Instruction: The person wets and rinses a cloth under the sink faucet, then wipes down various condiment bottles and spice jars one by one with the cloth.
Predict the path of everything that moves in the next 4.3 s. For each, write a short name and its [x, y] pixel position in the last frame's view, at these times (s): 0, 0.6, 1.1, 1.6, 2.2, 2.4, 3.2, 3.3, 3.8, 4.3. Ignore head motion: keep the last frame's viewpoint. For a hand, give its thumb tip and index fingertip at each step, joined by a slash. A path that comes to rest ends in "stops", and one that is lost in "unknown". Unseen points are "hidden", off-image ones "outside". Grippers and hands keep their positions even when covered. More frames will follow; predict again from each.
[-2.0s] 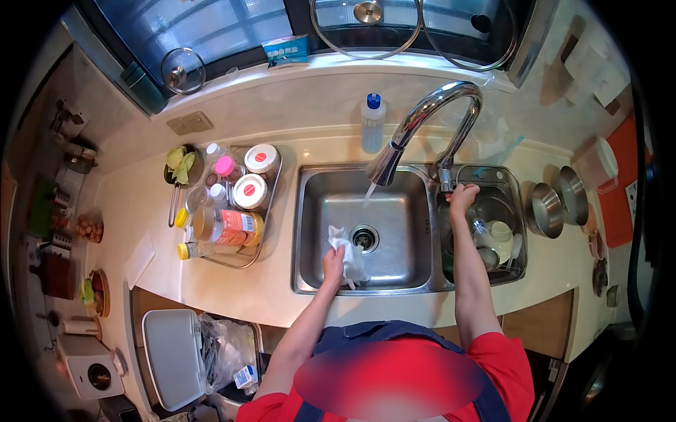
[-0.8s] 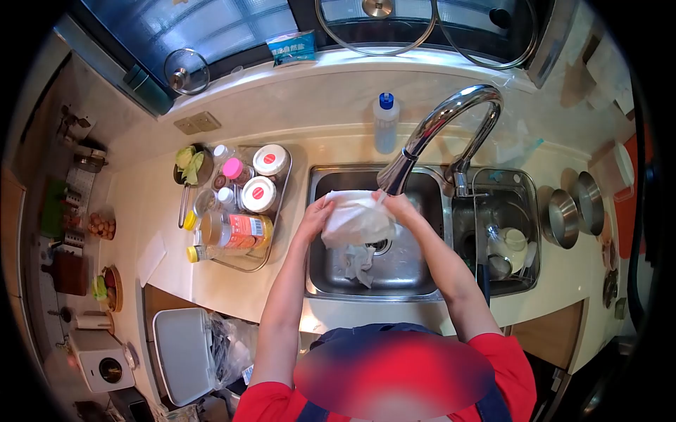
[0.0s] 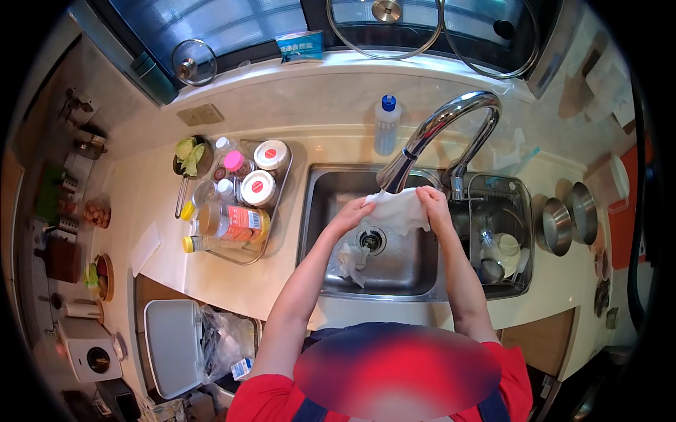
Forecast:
white cloth: [398, 211] [365, 209] [381, 223] [378, 227] [364, 223] [353, 220] [353, 231] [357, 219] [372, 228] [374, 223]
left hand: [374, 203]/[379, 202] [353, 213]/[351, 218] [371, 217]/[383, 213] [366, 216]/[376, 213] [352, 214]/[370, 218] [340, 212]/[366, 215] [325, 223]/[352, 228] [323, 224]/[350, 230] [365, 221]/[374, 214] [354, 212]/[364, 208]
right hand: [415, 190]/[411, 197] [371, 189]/[370, 188] [384, 198]/[389, 203] [380, 199]/[381, 202] [375, 194]/[380, 198] [347, 226]/[350, 228] [369, 189]/[369, 196] [373, 184]/[370, 190] [372, 204]/[375, 210] [379, 196]/[380, 200]

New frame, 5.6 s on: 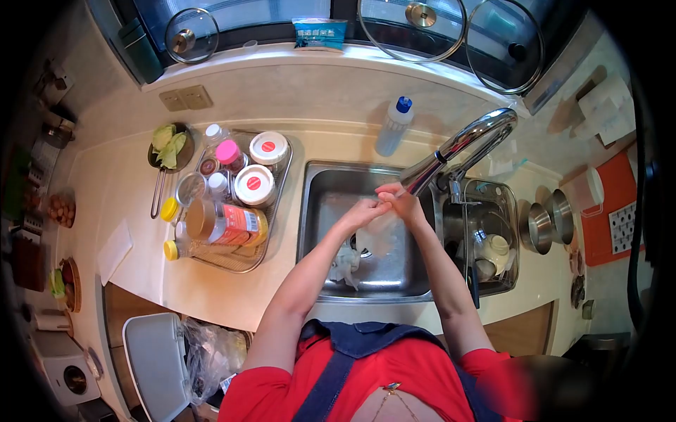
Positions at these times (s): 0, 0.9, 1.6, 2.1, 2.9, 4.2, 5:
white cloth: [378, 227] [377, 228] [377, 206] [374, 215] [367, 218] [340, 254] [254, 293]
white cloth: [345, 265] [345, 265] [345, 265] [345, 265] [345, 265] hidden [370, 227]
left hand: [388, 205]/[386, 204] [373, 218]/[370, 206] [371, 203]/[371, 201] [364, 215]/[379, 229] [369, 217]/[378, 213] [337, 248]/[340, 241] [341, 252]/[326, 231]
right hand: [381, 192]/[380, 191] [386, 206]/[386, 199] [372, 210]/[377, 199] [386, 188]/[387, 179] [373, 215]/[365, 204] [332, 263]/[337, 257] [376, 217]/[369, 215]

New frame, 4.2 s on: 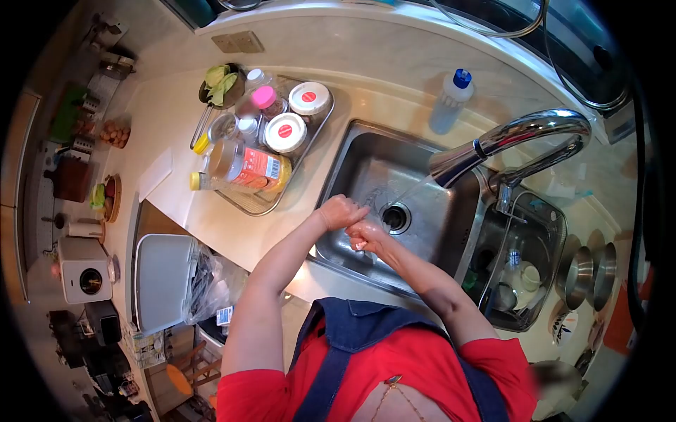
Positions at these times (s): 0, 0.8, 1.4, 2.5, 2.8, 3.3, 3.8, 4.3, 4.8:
white cloth: [356, 225] [262, 238] stops
white cloth: hidden [391, 205] [384, 215] [390, 210] [392, 200] [389, 193] [395, 197] [401, 190] [397, 188]
left hand: [357, 217]/[362, 210] [351, 222]/[341, 196] [382, 191]/[401, 197] [399, 189]/[410, 205] [386, 177]/[412, 189] [384, 177]/[398, 191] [385, 190]/[384, 176] [388, 189]/[398, 196] [393, 193]/[402, 192]
right hand: [346, 231]/[354, 226] [407, 196]/[401, 192] [409, 197]/[414, 190] [367, 222]/[376, 217] [393, 192]/[394, 202] [386, 198]/[389, 200] [415, 184]/[412, 186] [392, 185]/[393, 194] [391, 189]/[394, 197]

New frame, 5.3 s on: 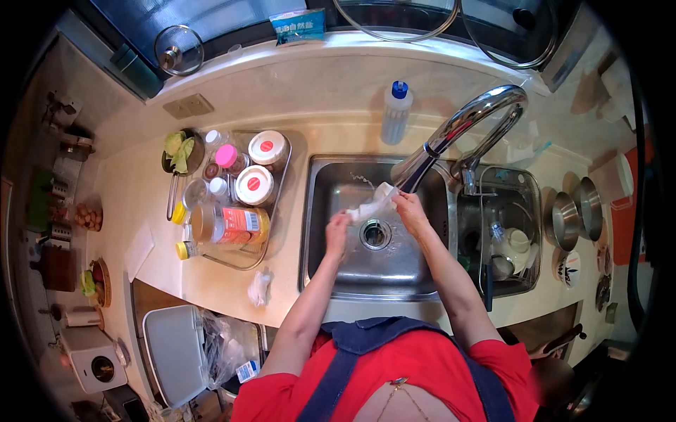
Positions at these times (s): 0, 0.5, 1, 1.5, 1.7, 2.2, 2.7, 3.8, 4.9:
white cloth: [373, 204] [358, 223] [362, 211] [421, 201] [391, 200] [383, 203] [384, 202] [398, 207] [348, 229]
chrome faucet handle: [471, 189] [471, 189] [471, 189] [471, 189] [471, 189] [471, 189] [471, 189] [467, 172] [471, 185]
left hand: [349, 216]/[353, 216] [330, 208]/[334, 213] [332, 231]/[326, 223] [397, 196]/[391, 194] [395, 201]/[389, 194] [381, 221]/[380, 220] [361, 190]/[389, 189] [389, 200]/[402, 192] [352, 234]/[350, 220]
right hand: [391, 197]/[388, 200] [376, 210]/[382, 197] [391, 193]/[387, 191] [440, 188]/[434, 187] [384, 206]/[382, 199] [399, 167]/[396, 165] [388, 216]/[382, 211] [469, 205]/[455, 191] [346, 240]/[347, 233]

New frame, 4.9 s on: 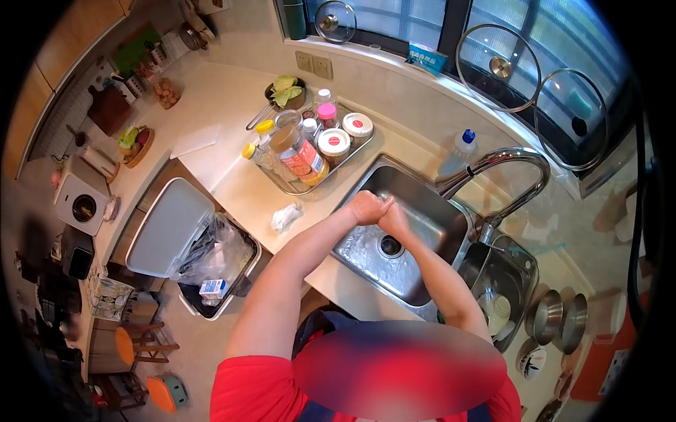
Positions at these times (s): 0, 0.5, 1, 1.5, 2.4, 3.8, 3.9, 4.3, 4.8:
white cloth: [285, 216] [285, 216] [285, 216] [287, 215] [323, 208] [244, 190] stops
white cloth: [384, 206] [376, 217] [358, 214] [335, 186] [349, 217] [345, 214] [349, 211] [337, 193] [279, 133]
left hand: [386, 208]/[390, 200] [377, 224]/[386, 211] [365, 234]/[363, 195] [287, 218]/[284, 205] [318, 212]/[323, 199] [299, 151]/[280, 133] [299, 152]/[282, 135] [303, 147]/[291, 128] [315, 171]/[308, 134]
right hand: [378, 213]/[381, 210] [369, 231]/[370, 230] [366, 224]/[356, 199] [346, 185]/[343, 183] [370, 205]/[359, 207] [372, 196]/[358, 194] [377, 195]/[360, 188] [363, 190]/[350, 179] [285, 147]/[286, 129]

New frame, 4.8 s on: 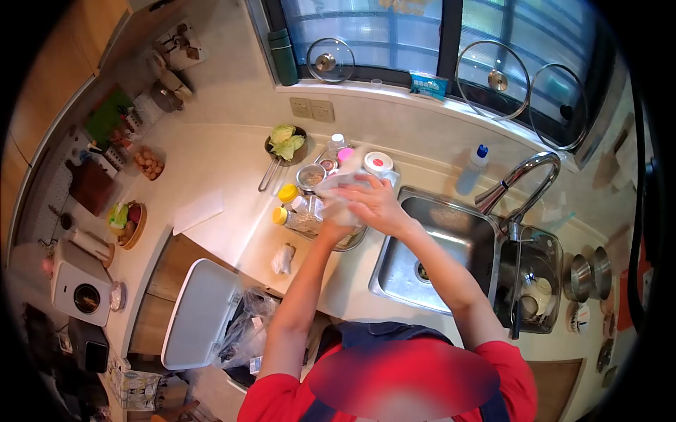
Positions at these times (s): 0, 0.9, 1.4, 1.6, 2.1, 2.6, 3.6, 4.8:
white cloth: [340, 193] [353, 197] [384, 239] [380, 247] [399, 239] [396, 220] [388, 160] [443, 256]
large jar with gold lid and orange label: [343, 215] [361, 219] [383, 271] [384, 283] [392, 271] [403, 244] [412, 219] [400, 238]
left hand: [363, 222]/[349, 186] [378, 219]/[367, 188] [380, 289]/[386, 254] [366, 293]/[388, 271] [383, 282]/[397, 265] [392, 260]/[372, 228] [399, 246]/[392, 213] [373, 243]/[369, 174]
right hand: [353, 208]/[346, 187] [371, 221]/[347, 186] [390, 258]/[378, 236] [407, 262]/[376, 243] [397, 233]/[381, 221] [394, 210]/[390, 200] [435, 159]/[410, 147] [423, 224]/[399, 221]

